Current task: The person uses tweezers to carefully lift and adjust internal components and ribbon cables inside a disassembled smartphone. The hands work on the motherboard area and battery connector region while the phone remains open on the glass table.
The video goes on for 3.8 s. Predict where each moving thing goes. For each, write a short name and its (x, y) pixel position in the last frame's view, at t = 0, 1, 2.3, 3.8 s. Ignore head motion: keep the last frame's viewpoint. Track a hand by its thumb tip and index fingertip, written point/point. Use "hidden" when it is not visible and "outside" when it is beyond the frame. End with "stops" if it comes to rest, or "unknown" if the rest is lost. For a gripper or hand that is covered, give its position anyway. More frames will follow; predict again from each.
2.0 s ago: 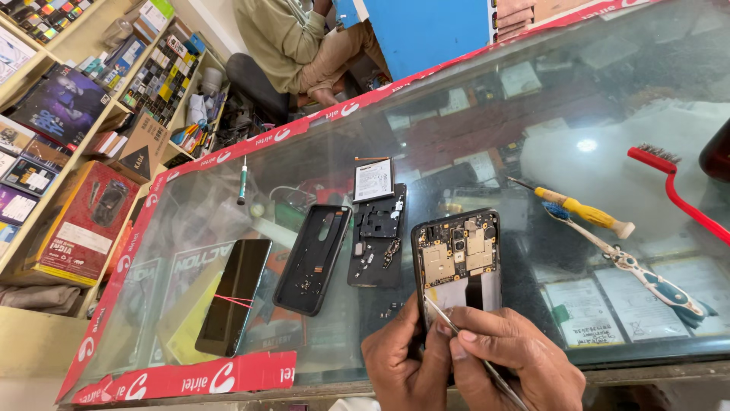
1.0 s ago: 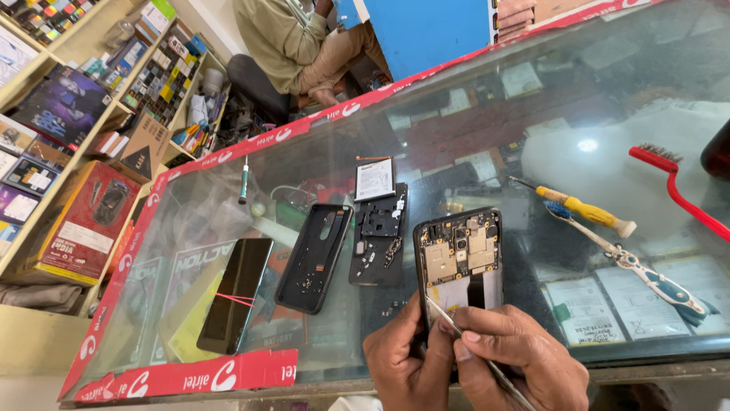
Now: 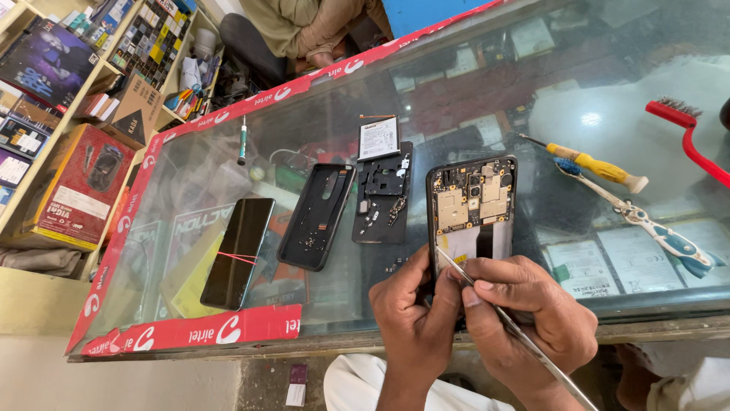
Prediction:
opened black smartphone with exposed motherboard: (472, 242) (435, 254) (447, 286) (424, 303)
metal tweezers: (513, 329) (456, 334) (479, 364) (450, 381)
left hand: (454, 265)/(452, 240) (415, 279)/(411, 251) (428, 308)/(422, 280) (417, 327)/(405, 293)
right hand: (475, 279)/(487, 283) (429, 289)/(443, 299) (424, 303)/(447, 314) (408, 308)/(444, 337)

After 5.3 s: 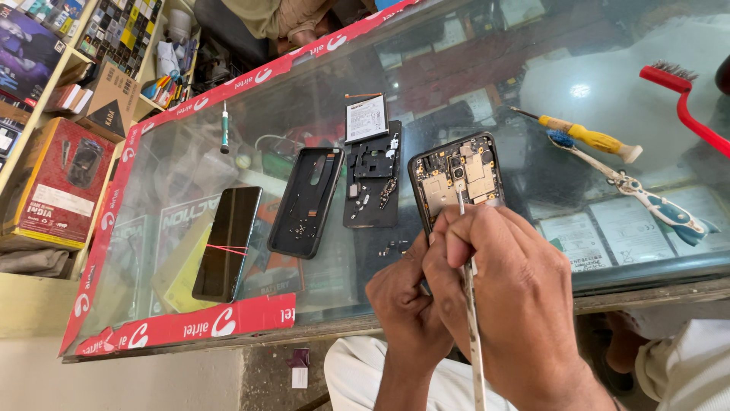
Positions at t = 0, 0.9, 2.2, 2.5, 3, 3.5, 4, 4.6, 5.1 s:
opened black smartphone with exposed motherboard: (462, 225) (467, 227) (495, 230) (494, 230) (493, 231) (493, 233) stops
metal tweezers: (471, 303) (640, 313) (576, 304) (575, 303) (576, 307) (576, 306) (573, 313) (579, 310) (604, 303)
left hand: (452, 251)/(446, 258) (451, 257)/(444, 220) (481, 258)/(470, 222) (481, 257)/(469, 223) (479, 260)/(467, 225) (480, 263)/(468, 227) (482, 263)/(467, 228) (481, 259)/(468, 230) (483, 265)/(466, 232)
right hand: (434, 244)/(466, 251) (576, 241)/(556, 193) (496, 257)/(509, 253) (495, 254)/(510, 252) (494, 259)/(509, 257) (494, 259)/(497, 241) (476, 255)/(477, 234) (477, 250)/(479, 235) (497, 257)/(497, 243)

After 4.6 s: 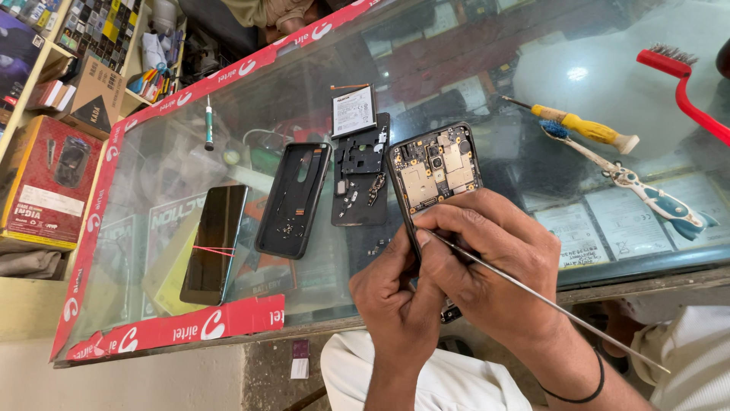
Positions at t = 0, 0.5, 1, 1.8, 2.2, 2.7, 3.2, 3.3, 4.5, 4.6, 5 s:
opened black smartphone with exposed motherboard: (448, 217) (448, 219) (441, 226) (443, 230) (441, 232) (441, 232) (443, 233) (442, 234) (462, 222) (450, 230) (436, 239)
metal tweezers: (536, 295) (561, 286) (592, 234) (549, 287) (653, 306) (670, 308) (648, 298) (580, 285) (585, 263) (600, 297) (523, 285)
left hand: (437, 242)/(424, 210) (439, 248)/(422, 213) (429, 260)/(414, 220) (428, 267)/(421, 230) (427, 270)/(417, 227) (427, 269)/(417, 228) (430, 270)/(421, 230) (432, 269)/(423, 230) (468, 240)/(449, 192) (455, 251)/(431, 194) (440, 253)/(433, 212)
right hand: (431, 231)/(431, 214) (450, 239)/(449, 223) (576, 235)/(542, 229) (580, 272)/(554, 272) (654, 250)/(573, 263) (671, 266)/(597, 295) (544, 225)/(541, 219) (512, 223)/(521, 209) (527, 211)/(529, 173) (554, 221)/(541, 180) (475, 230)/(488, 229)

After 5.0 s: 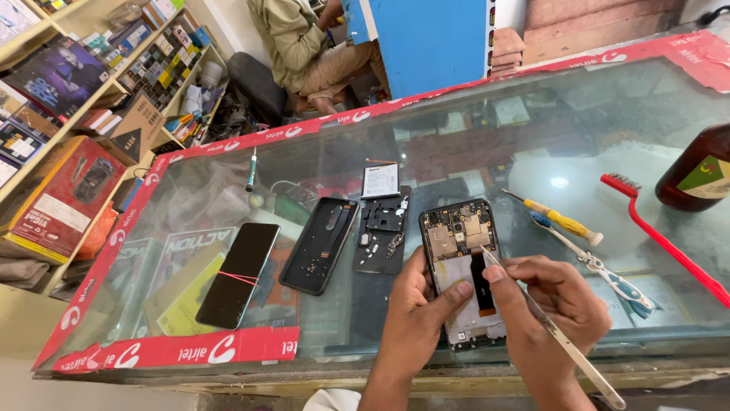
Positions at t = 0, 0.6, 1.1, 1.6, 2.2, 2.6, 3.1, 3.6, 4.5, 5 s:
opened black smartphone with exposed motherboard: (465, 272) (458, 280) (455, 280) (439, 283) (432, 284) stops
metal tweezers: (544, 320) (509, 321) (491, 303) (469, 296) (458, 298) (461, 293) (458, 294) stops
left hand: (470, 283)/(463, 248) (459, 299)/(458, 269) (457, 300)/(456, 270) (441, 298)/(442, 268) (434, 300)/(435, 271) stops
right hand: (501, 267)/(514, 266) (488, 290)/(504, 283) (480, 289)/(489, 270) (463, 282)/(464, 263) (454, 287)/(455, 267) (452, 282)/(454, 265) (450, 282)/(453, 264) (447, 279)/(451, 263) (444, 279)/(446, 264) (444, 283)/(452, 272)

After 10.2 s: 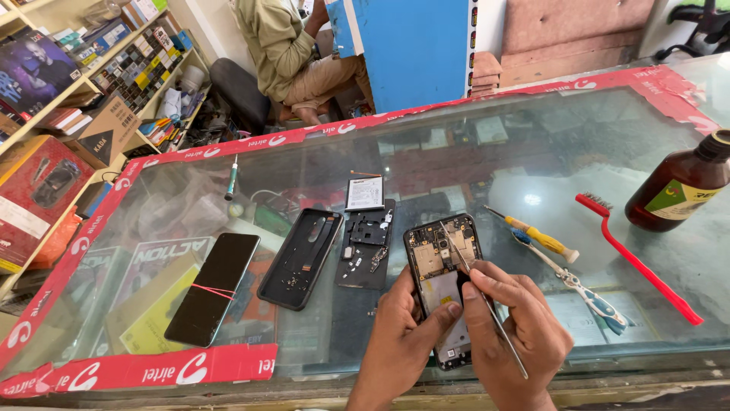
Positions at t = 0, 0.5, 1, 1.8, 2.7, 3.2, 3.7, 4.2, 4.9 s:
opened black smartphone with exposed motherboard: (449, 289) (455, 285) (465, 284) (463, 279) (467, 290) (468, 291) (466, 289) (580, 286) (522, 286)
metal tweezers: (481, 296) (495, 304) (557, 278) (549, 273) (553, 284) (557, 284) (539, 284) (519, 266) (569, 298)
left hand: (457, 304)/(452, 267) (458, 305)/(453, 270) (469, 302)/(460, 260) (422, 255)/(449, 240) (471, 274)/(458, 255) (467, 275)/(457, 256) (455, 263)/(458, 247) (387, 257)/(440, 228) (397, 251)/(447, 236)
right hand: (470, 282)/(478, 269) (487, 291)/(493, 278) (527, 275)/(536, 253) (506, 282)/(517, 252) (504, 278)/(517, 261) (510, 284)/(521, 258) (493, 278)/(508, 263) (570, 276)/(532, 263) (527, 268)/(517, 262)

